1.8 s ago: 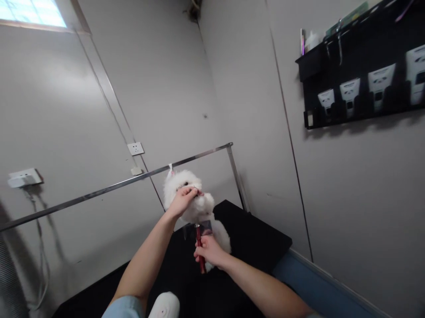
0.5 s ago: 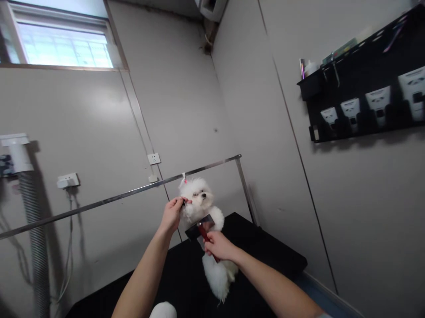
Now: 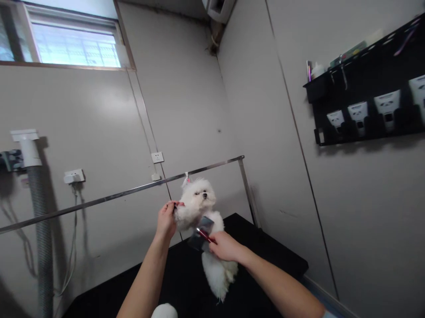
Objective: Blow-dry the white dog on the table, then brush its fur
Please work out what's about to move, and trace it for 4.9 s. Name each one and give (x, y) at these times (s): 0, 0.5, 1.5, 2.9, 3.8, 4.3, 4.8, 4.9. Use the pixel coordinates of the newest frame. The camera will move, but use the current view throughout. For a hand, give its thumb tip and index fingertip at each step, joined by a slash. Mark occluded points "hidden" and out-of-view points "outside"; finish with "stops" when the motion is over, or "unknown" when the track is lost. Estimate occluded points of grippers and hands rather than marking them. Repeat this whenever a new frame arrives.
red-handled slicker brush: (204, 235) (200, 225) (203, 236) (204, 262) (220, 263) (246, 254) (254, 272) (255, 261)
fluffy white dog: (207, 219) (204, 219) (198, 225) hidden (230, 229) (248, 223) (269, 247) (255, 229)
right hand: (211, 238)/(210, 243) (210, 231)/(207, 236) (206, 243)/(197, 241) (219, 255)/(212, 249) (239, 259)/(236, 264) (235, 282)/(234, 279) (246, 287)/(249, 283) (247, 288)/(249, 284)

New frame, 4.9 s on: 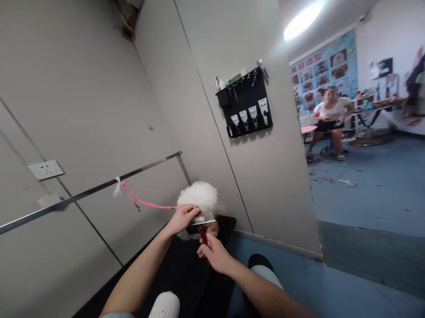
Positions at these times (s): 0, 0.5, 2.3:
red-handled slicker brush: (203, 232) (195, 250) (204, 216)
fluffy white dog: (199, 206) (190, 212) (178, 209)
left hand: (202, 209)/(203, 216) (194, 208)/(195, 215) (113, 250)/(127, 251)
right hand: (200, 255)/(202, 251) (188, 257)/(190, 255) (189, 218)/(192, 219)

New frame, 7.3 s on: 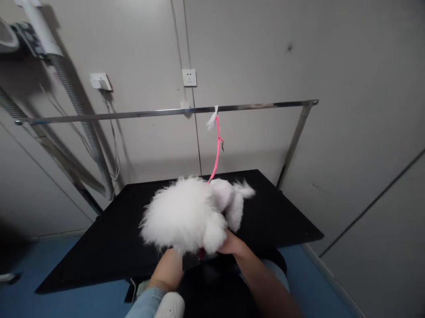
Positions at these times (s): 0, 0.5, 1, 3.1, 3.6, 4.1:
red-handled slicker brush: hidden (202, 236) (230, 199) hidden hidden (202, 255)
fluffy white dog: hidden hidden (197, 198) hidden hidden (173, 209)

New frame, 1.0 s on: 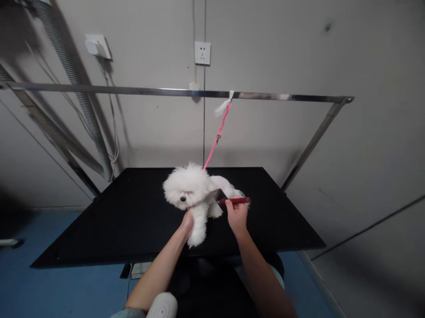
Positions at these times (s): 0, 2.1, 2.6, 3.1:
red-handled slicker brush: (234, 201) hidden hidden (198, 256)
fluffy white dog: (198, 194) hidden hidden (171, 203)

